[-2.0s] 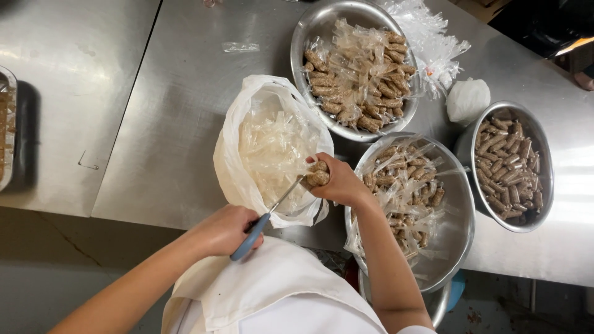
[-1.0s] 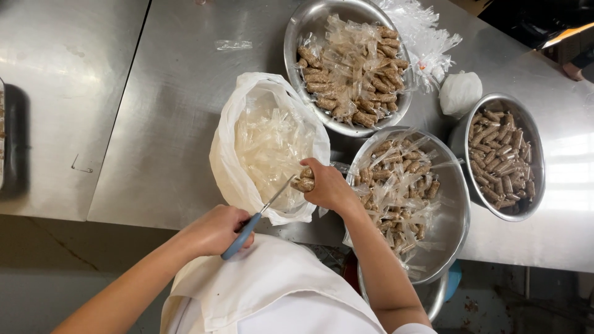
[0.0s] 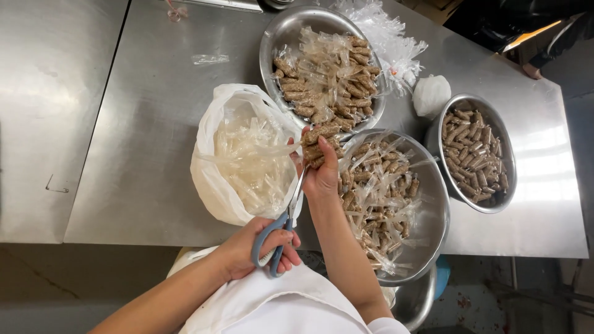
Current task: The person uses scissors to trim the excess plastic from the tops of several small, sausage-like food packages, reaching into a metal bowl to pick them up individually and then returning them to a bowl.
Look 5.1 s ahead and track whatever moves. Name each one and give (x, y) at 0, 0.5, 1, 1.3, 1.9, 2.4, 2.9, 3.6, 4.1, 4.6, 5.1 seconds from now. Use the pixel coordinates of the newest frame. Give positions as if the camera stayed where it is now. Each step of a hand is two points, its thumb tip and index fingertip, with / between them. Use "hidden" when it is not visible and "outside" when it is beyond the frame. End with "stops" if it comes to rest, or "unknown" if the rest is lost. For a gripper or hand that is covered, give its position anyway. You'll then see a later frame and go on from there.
blue-handled scissors: (289, 215) (282, 203) (279, 206) (277, 205) (271, 210) (268, 200) (267, 187) (274, 192) (276, 191) (284, 198) (287, 198)
bunch of wrapped sausage-like packets: (321, 146) (315, 151) (318, 155) (316, 162) (342, 174) hidden hidden hidden hidden hidden hidden
bunch of wrapped sausage-like packets: hidden hidden hidden hidden hidden hidden hidden (363, 219) (376, 215) (414, 224) (369, 222)
left hand: (292, 232)/(294, 245) (289, 221)/(290, 233) (284, 224)/(285, 235) (284, 221)/(286, 231) (278, 221)/(280, 232) (276, 215)/(278, 226) (276, 200)/(277, 210) (281, 206)/(281, 213) (286, 204)/(285, 214) (291, 211)/(289, 219) (291, 213)/(290, 221)
right hand: (319, 139)/(319, 131) (316, 145)/(315, 140) (314, 148)/(318, 146) (313, 155)/(315, 151) (344, 163)/(348, 162) (447, 165)/(450, 165) (360, 174)/(361, 168) (363, 224)/(358, 224) (378, 213)/(372, 216) (411, 223)/(414, 219) (374, 233)/(370, 221)

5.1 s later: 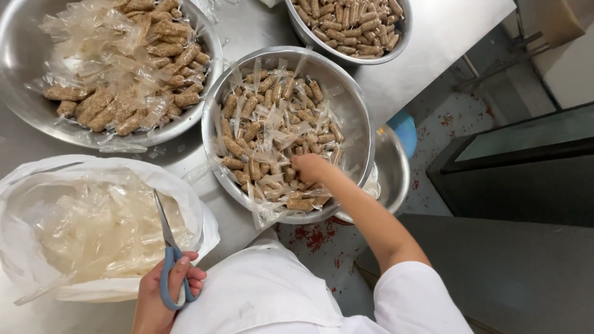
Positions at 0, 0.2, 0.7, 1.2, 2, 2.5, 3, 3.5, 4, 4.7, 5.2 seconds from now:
blue-handled scissors: (172, 247) (169, 246) (178, 227) (188, 218) (178, 216) (168, 267) (124, 304) (142, 286) (138, 297) (134, 302) (109, 313)
bunch of wrapped sausage-like packets: (294, 167) (337, 119) (332, 130) (335, 99) (321, 92) (186, 172) (148, 203) (133, 215) (145, 211) (161, 221) (156, 223)
left hand: (186, 258)/(198, 259) (184, 254)/(196, 255) (194, 233)/(204, 236) (203, 222)/(210, 228) (196, 223)/(202, 224) (183, 292)/(178, 298) (149, 324)/(154, 322) (162, 306)/(158, 309) (157, 321)/(158, 324) (150, 325)/(158, 325) outside/(139, 330)
right hand: (305, 173)/(296, 164) (334, 133)/(333, 129) (330, 141)/(339, 125) (327, 108)/(334, 99) (311, 99)/(313, 90) (188, 197)/(174, 168) (165, 224)/(147, 205) (145, 243)/(140, 219) (159, 225)/(150, 204) (179, 224)/(158, 217) (174, 228)/(152, 221)

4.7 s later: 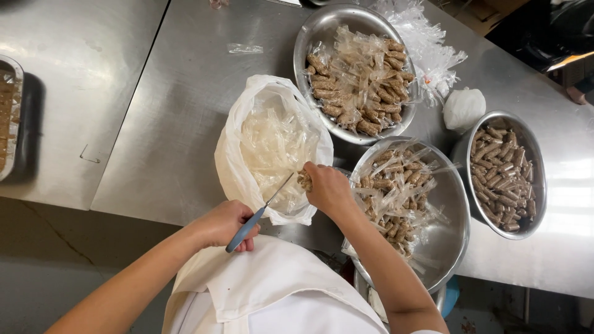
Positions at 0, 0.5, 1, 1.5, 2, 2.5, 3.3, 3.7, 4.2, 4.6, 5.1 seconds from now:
blue-handled scissors: (263, 209) (255, 200) (258, 203) (302, 214) (301, 214) (294, 205) (291, 203) (263, 197) (220, 124) (206, 131) (229, 111)
bunch of wrapped sausage-like packets: (305, 180) (311, 179) (310, 177) (339, 144) (338, 150) (334, 153) (324, 162) (363, 170) hidden hidden hidden
white plastic bag of clear plastic scraps: (273, 149) (273, 149) (273, 149) (273, 149) (273, 149) (273, 149) (273, 149) (273, 149) (269, 148) (286, 148) (264, 163)
left hand: (260, 232)/(255, 237) (252, 224)/(251, 228) (256, 226)/(256, 228) (307, 235)/(308, 250) (307, 235)/(309, 243) (303, 224)/(303, 233) (297, 224)/(299, 232) (271, 211)/(274, 221) (237, 151)/(213, 130) (217, 152)/(202, 131) (237, 134)/(222, 112)
right hand: (313, 192)/(306, 176) (318, 192)/(310, 176) (311, 193)/(305, 173) (343, 136)/(340, 128) (342, 143)/(342, 135) (340, 147)/(337, 140) (327, 155)/(330, 150) (383, 164)/(377, 159) (322, 168)/(339, 151) (351, 152)/(365, 141) (249, 177)/(248, 166)

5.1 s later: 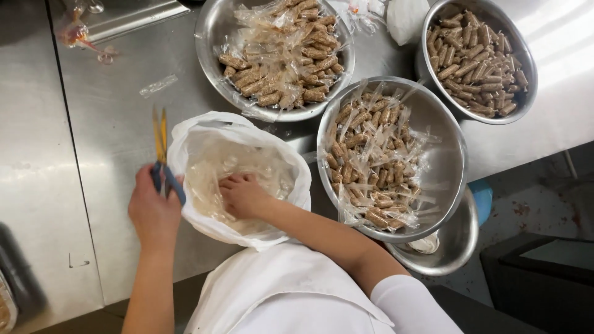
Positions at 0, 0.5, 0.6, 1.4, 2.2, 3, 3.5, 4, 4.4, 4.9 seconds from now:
blue-handled scissors: (162, 164) (186, 160) (182, 159) (218, 188) (289, 183) (312, 184) (314, 195) (316, 198) (313, 193) (314, 209)
bunch of wrapped sausage-like packets: hidden hidden hidden (381, 165) (417, 168) (402, 148) (408, 150) (410, 133) (415, 115) (409, 121)
left hand: (183, 180)/(156, 170) (202, 173)/(181, 157) (203, 172)/(182, 155) (240, 198)/(228, 185) (306, 196)/(297, 182) (326, 199)/(315, 180) (322, 207)/(314, 185) (322, 209)/(315, 190) (317, 207)/(313, 185) (327, 225)/(319, 208)
right hand: (228, 204)/(222, 194) (228, 186)/(202, 181) (229, 173)/(207, 159) (376, 171)/(373, 172) (421, 180)/(416, 170) (405, 161)/(399, 155) (410, 167)/(402, 153) (410, 140)/(415, 129) (409, 125)/(416, 114) (393, 131)/(397, 119)

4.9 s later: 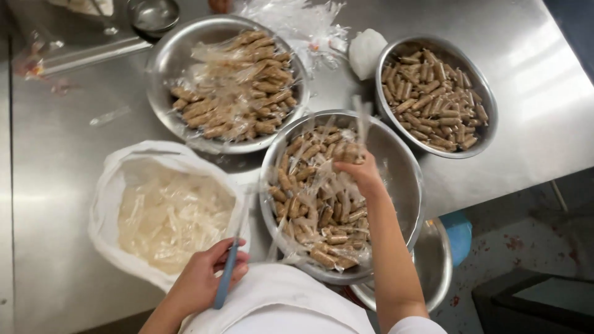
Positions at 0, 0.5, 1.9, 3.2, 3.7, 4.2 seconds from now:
blue-handled scissors: (234, 249) (182, 265) (150, 278) (144, 292) (151, 275) (157, 275)
bunch of wrapped sausage-like packets: (350, 155) (224, 198) (197, 212) (204, 180) (204, 191) (210, 188)
left hand: (245, 267)/(243, 247) (187, 297)/(179, 291) (152, 310)/(157, 306) (153, 320)/(161, 325) (160, 302)/(170, 305) (165, 299)/(175, 305)
right hand: (333, 165)/(340, 152) (226, 221)/(216, 198) (210, 218)/(195, 201) (197, 175)/(202, 158) (196, 189)/(201, 170) (200, 186)/(202, 170)

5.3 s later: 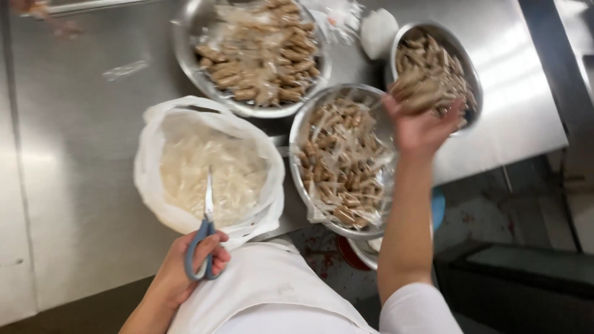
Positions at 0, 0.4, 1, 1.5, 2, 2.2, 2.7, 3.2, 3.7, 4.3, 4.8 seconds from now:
blue-handled scissors: (207, 223) (228, 209) (280, 191) (285, 188) (296, 185) (294, 183) (295, 182) (293, 184) (279, 212) (221, 234) (213, 235)
bunch of wrapped sausage-like packets: hidden (350, 168) (363, 154) (387, 152) (358, 173) (359, 171) (370, 169) (367, 174) (335, 150) (266, 169) (255, 159)
left hand: (219, 233)/(226, 239) (238, 222)/(245, 227) (290, 203)/(292, 209) (296, 197)/(297, 202) (307, 196)/(306, 199) (305, 195)/(306, 198) (306, 195)/(306, 198) (303, 197)/(303, 199) (276, 235)/(271, 243) (222, 262)/(213, 259) (213, 265)/(217, 262)
right hand: (450, 101)/(423, 89) (355, 170)/(353, 167) (365, 160)/(362, 157) (390, 165)/(384, 149) (362, 184)/(365, 173) (360, 183)/(359, 170) (372, 179)/(375, 161) (378, 182)/(369, 169) (325, 165)/(323, 149) (261, 194)/(259, 167) (259, 170)/(252, 151)

